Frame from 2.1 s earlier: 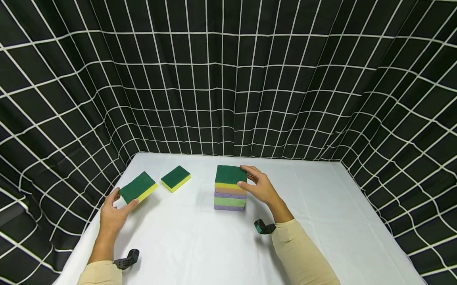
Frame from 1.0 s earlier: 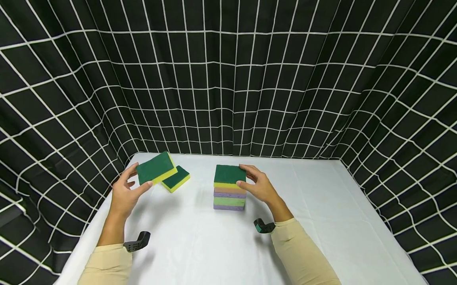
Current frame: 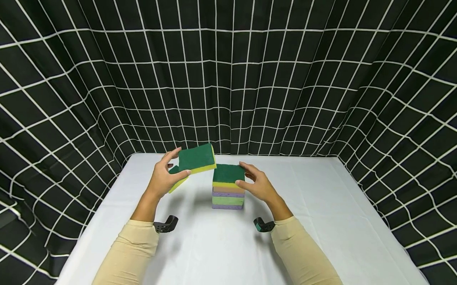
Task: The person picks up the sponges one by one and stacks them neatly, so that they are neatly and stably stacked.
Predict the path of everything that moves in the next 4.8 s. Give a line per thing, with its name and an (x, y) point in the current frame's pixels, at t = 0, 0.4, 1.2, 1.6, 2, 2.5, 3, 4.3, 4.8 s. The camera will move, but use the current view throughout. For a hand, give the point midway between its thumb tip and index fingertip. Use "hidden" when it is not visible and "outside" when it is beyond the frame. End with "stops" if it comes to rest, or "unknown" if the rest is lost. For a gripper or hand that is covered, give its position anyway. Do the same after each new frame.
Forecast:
green and yellow sponge: (197, 159) (209, 160) (226, 166) (227, 168) stops
left hand: (190, 159) (202, 160) (221, 163) (222, 165) stops

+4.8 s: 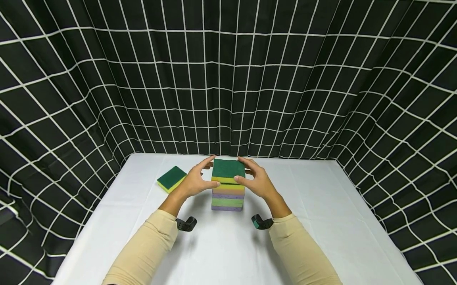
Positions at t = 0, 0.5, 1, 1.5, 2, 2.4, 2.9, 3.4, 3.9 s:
left hand: (222, 169) (213, 166) (202, 158) (183, 153) (173, 160) (166, 166) (168, 174) (169, 180) (169, 182)

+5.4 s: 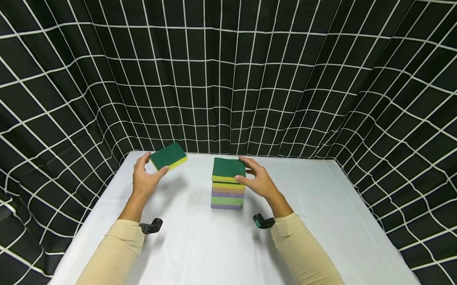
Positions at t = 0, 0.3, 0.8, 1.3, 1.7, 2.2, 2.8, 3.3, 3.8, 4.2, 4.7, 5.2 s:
green and yellow sponge: (229, 169) (228, 170) (228, 169) (228, 170) (228, 170) (228, 174) (227, 177) stops
green and yellow sponge: (169, 158) (172, 151) (181, 143) (197, 142) (210, 146) (224, 155) (227, 160) (228, 162) stops
left hand: (163, 159) (165, 153) (172, 145) (187, 142) (202, 144) (216, 151) (221, 155) (222, 157) (223, 158) (222, 159) (223, 160) (224, 162)

